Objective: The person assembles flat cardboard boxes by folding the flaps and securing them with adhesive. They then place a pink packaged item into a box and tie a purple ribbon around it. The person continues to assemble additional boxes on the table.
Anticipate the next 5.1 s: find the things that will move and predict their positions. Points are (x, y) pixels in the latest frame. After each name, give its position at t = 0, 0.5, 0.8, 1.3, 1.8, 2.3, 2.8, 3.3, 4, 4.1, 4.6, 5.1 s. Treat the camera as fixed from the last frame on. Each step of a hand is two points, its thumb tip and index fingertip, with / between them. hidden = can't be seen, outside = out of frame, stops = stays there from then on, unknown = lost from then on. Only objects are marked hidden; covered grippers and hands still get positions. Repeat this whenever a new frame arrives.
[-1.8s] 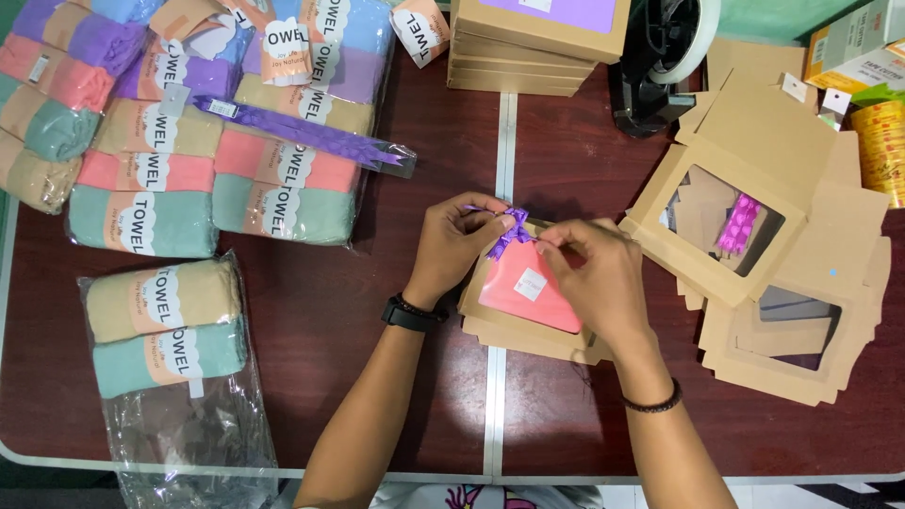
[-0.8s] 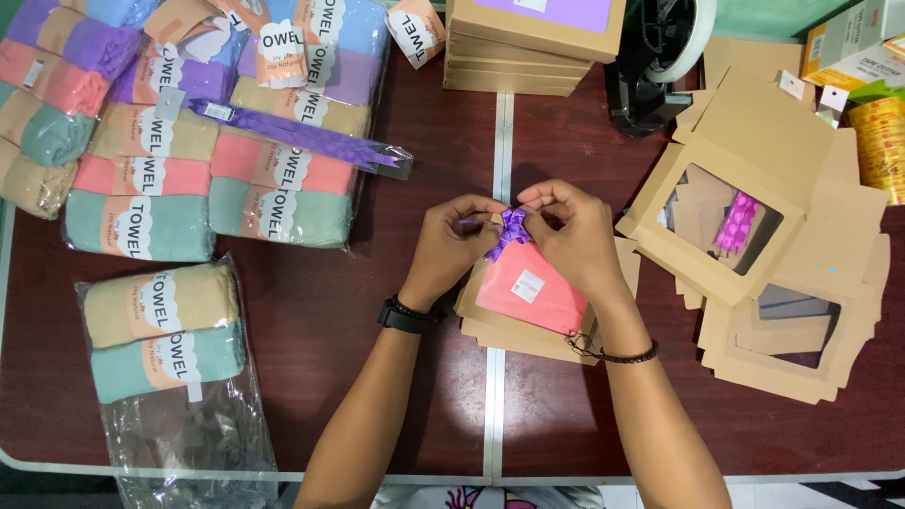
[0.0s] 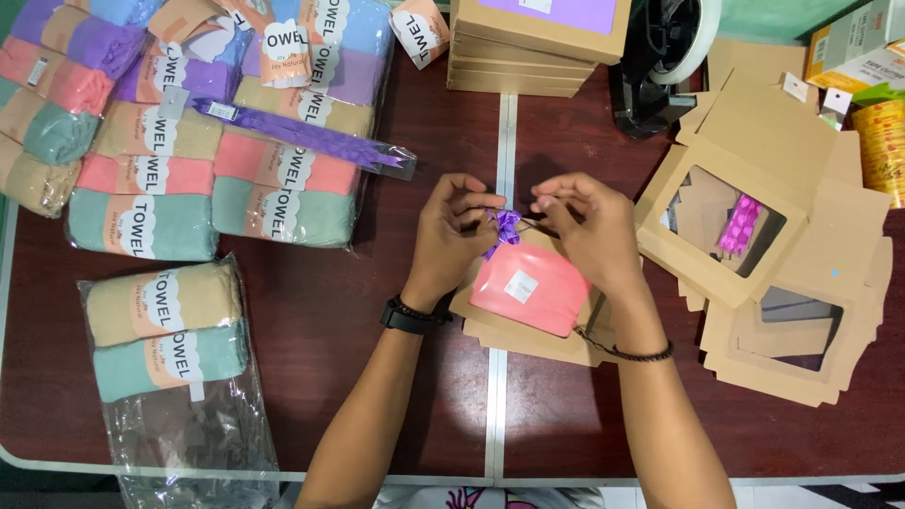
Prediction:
cardboard gift box with pink towel and purple bow: (527, 287) (528, 283) (528, 283) (527, 281) (524, 283) (552, 185) outside (560, 12) stops
flat cardboard box blank with window: (539, 318) (539, 318) (539, 318) (539, 318) (539, 318) (539, 318) (539, 318) (553, 288) (524, 260) (536, 245) (522, 262) (529, 270)
left hand: (493, 227)/(482, 192) (487, 222)/(474, 184) (486, 221)/(479, 182) (484, 229)/(482, 184) (482, 227)/(469, 180) (418, 195)/(419, 147) (452, 199)/(451, 164) (486, 223)/(497, 206) (457, 189)/(458, 175) (438, 182)/(439, 168) (449, 212)/(459, 175) (451, 195)/(455, 181)
right hand: (545, 200)/(539, 187) (566, 234)/(563, 220) (558, 240)/(556, 227) (557, 243)/(558, 229) (577, 268)/(604, 232) (606, 232)/(645, 179) outside (559, 250)/(561, 230) (519, 280)/(550, 215) (559, 258)/(573, 203) (594, 250)/(583, 210) (596, 259)/(586, 218)

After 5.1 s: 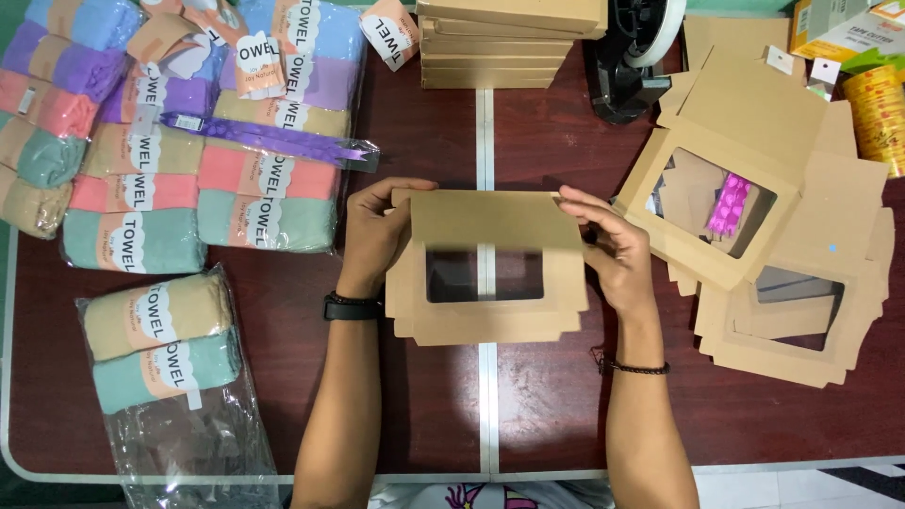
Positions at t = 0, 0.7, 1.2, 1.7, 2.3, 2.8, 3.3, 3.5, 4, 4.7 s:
flat cardboard box blank with window: (488, 263) (514, 244) (518, 231) (520, 231) (519, 217) (519, 221) (518, 243) (522, 226) stops
left hand: (427, 195)/(429, 181) (455, 213)/(455, 210) (435, 203)/(455, 196) (443, 226)/(457, 219) (463, 206)/(451, 238) (462, 204)/(444, 236) (462, 217)/(456, 234) (463, 213)/(452, 235) (468, 213)/(457, 232) (474, 216)/(465, 228)
right hand: (577, 249)/(562, 209) (566, 222)/(574, 229) (571, 209)/(579, 203) (571, 210)/(580, 214) (566, 216)/(587, 200) (575, 224)/(587, 196) (568, 222)/(579, 230) (566, 219)/(574, 237) (571, 219)/(584, 256) (585, 215)/(591, 259)

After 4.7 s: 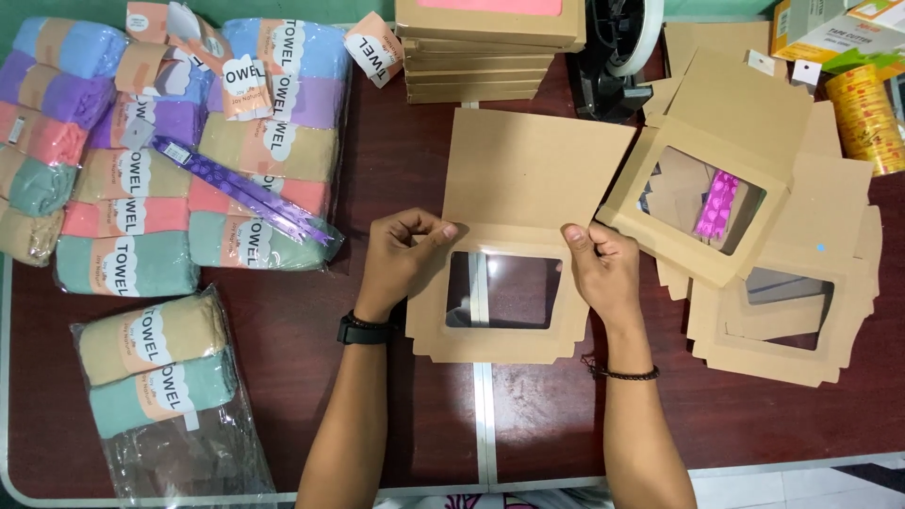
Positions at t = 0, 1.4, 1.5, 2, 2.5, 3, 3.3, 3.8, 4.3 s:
flat cardboard box blank with window: (511, 240) (507, 238) (509, 239) (510, 243) (502, 238) (505, 286) (503, 298) (502, 293) (501, 286)
left hand: (463, 228)/(455, 240) (451, 220)/(447, 236) (459, 226)/(452, 242) (456, 228)/(448, 250) (441, 224)/(452, 217) (442, 229)/(462, 223) (432, 218)/(460, 228) (449, 231)/(463, 228) (450, 230)/(470, 224)
right hand: (574, 223)/(582, 266) (568, 222)/(575, 258) (574, 219)/(580, 257) (571, 220)/(586, 258) (570, 230)/(568, 245) (581, 237)/(560, 229) (583, 236)/(559, 231) (562, 241)/(558, 226) (594, 242)/(561, 221)

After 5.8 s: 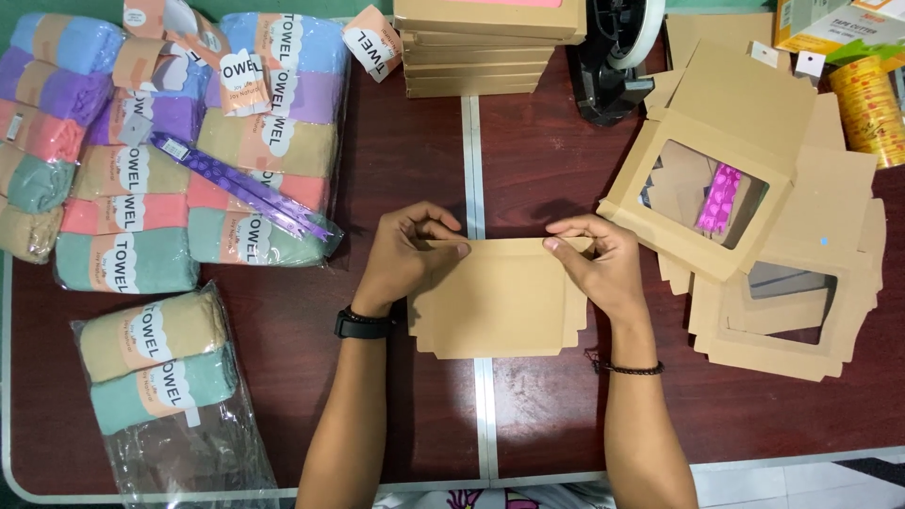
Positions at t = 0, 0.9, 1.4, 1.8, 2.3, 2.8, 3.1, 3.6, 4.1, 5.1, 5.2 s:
flat cardboard box blank with window: (498, 297) (498, 335) (509, 348) (501, 345) (500, 341) (504, 330) (491, 351) (526, 327) (523, 324) (510, 290) (512, 298)
left hand: (463, 250)/(461, 228) (530, 278)/(523, 279) (518, 287)/(512, 282) (480, 289)/(477, 278) (482, 285)/(475, 280) (501, 268)/(493, 267) (519, 282)/(512, 281) (466, 280)/(460, 271) (451, 289)/(470, 265) (439, 256)/(446, 218) (446, 256)/(456, 227)
right hand: (549, 241)/(550, 226) (538, 288)/(538, 274) (541, 291)/(545, 287) (539, 293)/(540, 289) (532, 282)/(536, 278) (541, 280)/(545, 277) (528, 301)/(529, 296) (572, 271)/(573, 271) (574, 263)/(570, 259) (574, 289)/(609, 307) (567, 288)/(579, 303)

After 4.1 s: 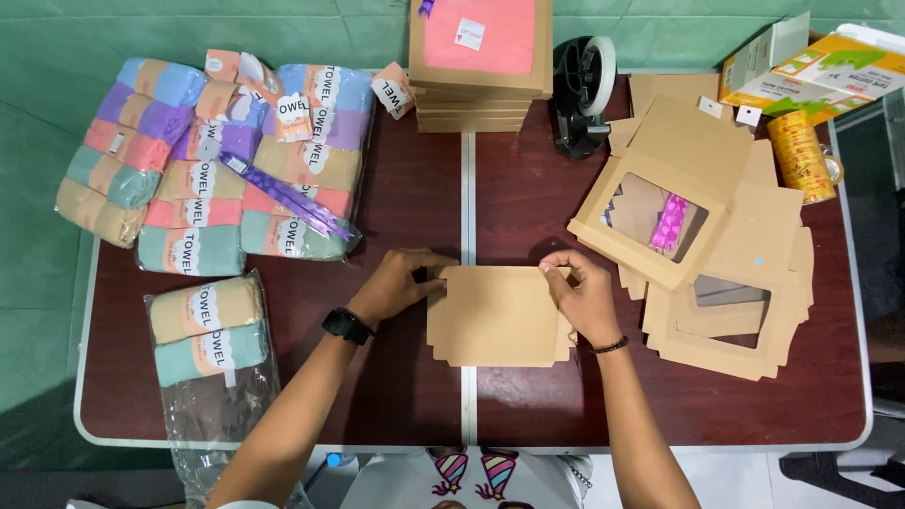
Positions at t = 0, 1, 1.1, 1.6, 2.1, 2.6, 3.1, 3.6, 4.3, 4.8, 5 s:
flat cardboard box blank with window: (501, 315) (492, 287) (493, 293) (509, 340) (507, 330) (506, 328) (505, 334) stops
left hand: (443, 282)/(459, 264) (435, 256)/(443, 226) (440, 256)/(450, 234) (456, 289)/(469, 267) (467, 283)/(463, 281) (459, 276)/(459, 273) (460, 281)/(466, 269) (461, 283)/(461, 256) (458, 277)/(466, 267) (456, 280)/(459, 280) (457, 283)/(461, 285)
right hand: (546, 268)/(543, 264) (543, 288)/(576, 307) (537, 287)/(550, 302) (512, 280)/(504, 265) (512, 279)/(516, 259) (508, 277)/(512, 254) (502, 284)/(501, 263) (492, 287)/(498, 267) (495, 285)/(499, 273) (492, 281)/(488, 279) (504, 285)/(487, 281)

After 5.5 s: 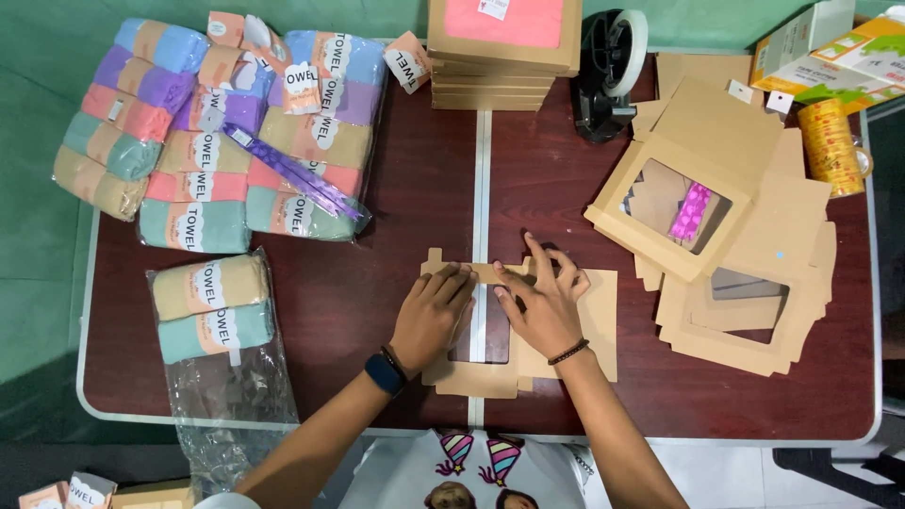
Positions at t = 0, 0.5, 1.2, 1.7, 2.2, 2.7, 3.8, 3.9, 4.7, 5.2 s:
flat cardboard box blank with window: (515, 327) (514, 332) (504, 341) (502, 333) (498, 331) (493, 332) (492, 342) (494, 348) (502, 354) (504, 349)
left hand: (473, 299)/(476, 279) (480, 284)/(473, 273) (469, 288)/(478, 273) (489, 288)/(491, 282) (499, 290)/(499, 286) (489, 291)/(488, 287) (485, 308)/(483, 304) (486, 312)/(484, 309) (490, 314)/(489, 306) (492, 308)/(492, 307)
right hand: (500, 289)/(495, 273) (503, 282)/(509, 269) (513, 287)/(511, 277) (517, 289)/(514, 278) (514, 294)/(510, 286) (510, 294)/(505, 289) (503, 307)/(503, 305) (506, 312)/(506, 310) stops

